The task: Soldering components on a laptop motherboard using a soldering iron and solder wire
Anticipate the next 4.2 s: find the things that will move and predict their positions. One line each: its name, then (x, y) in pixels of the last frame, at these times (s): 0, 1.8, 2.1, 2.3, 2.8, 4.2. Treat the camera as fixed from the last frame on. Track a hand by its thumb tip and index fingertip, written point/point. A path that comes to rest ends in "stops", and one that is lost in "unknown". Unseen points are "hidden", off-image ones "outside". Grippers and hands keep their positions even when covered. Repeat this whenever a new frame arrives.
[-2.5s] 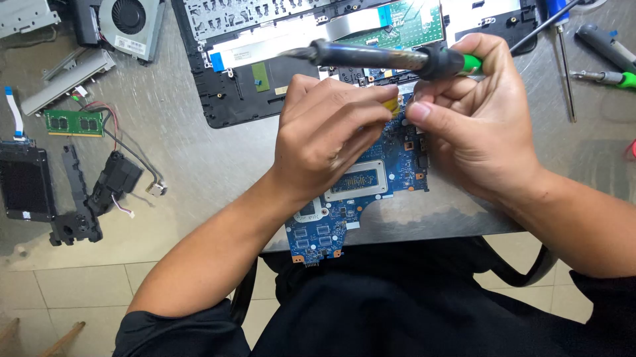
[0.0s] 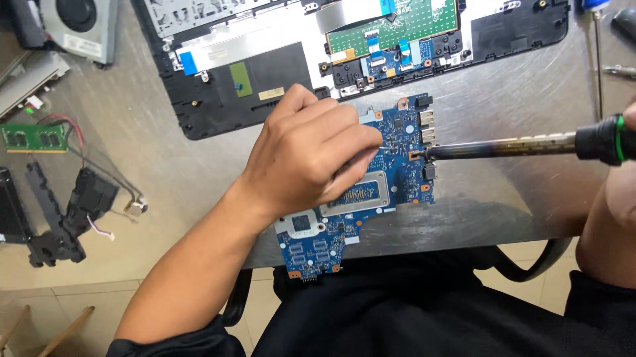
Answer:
solder wire on a small yellow spool: (386, 148) (403, 139) (402, 140) (400, 140) (404, 143) hidden
left hand: (378, 138)/(370, 141) (394, 121)/(383, 139) (394, 126)/(383, 138) (395, 128)/(382, 139) (400, 133)/(386, 139) outside

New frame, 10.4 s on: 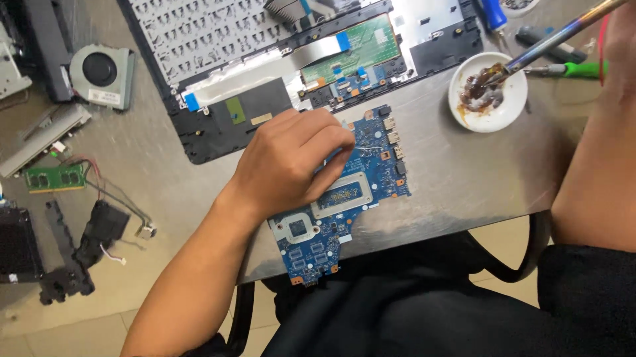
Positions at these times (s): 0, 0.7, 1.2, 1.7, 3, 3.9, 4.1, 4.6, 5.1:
soldering iron with green and black handle: hidden (500, 37) (478, 46) (492, 37) (485, 49) (482, 69) (478, 72) stops
solder wire on a small yellow spool: (361, 148) (360, 148) (356, 137) (355, 125) (353, 125) (366, 148) stops
left hand: (348, 142)/(346, 145) (347, 138)/(343, 149) (351, 132)/(338, 144) (343, 125)/(341, 128) (340, 129)/(339, 127) (351, 149)/(350, 150) stops

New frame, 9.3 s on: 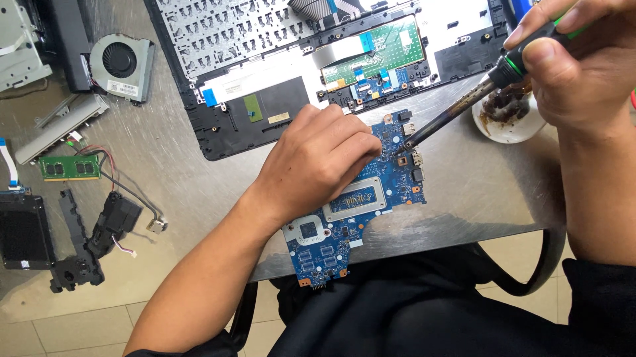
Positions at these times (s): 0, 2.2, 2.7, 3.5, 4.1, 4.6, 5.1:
soldering iron with green and black handle: (499, 76) hidden hidden (512, 73) (496, 76) stops

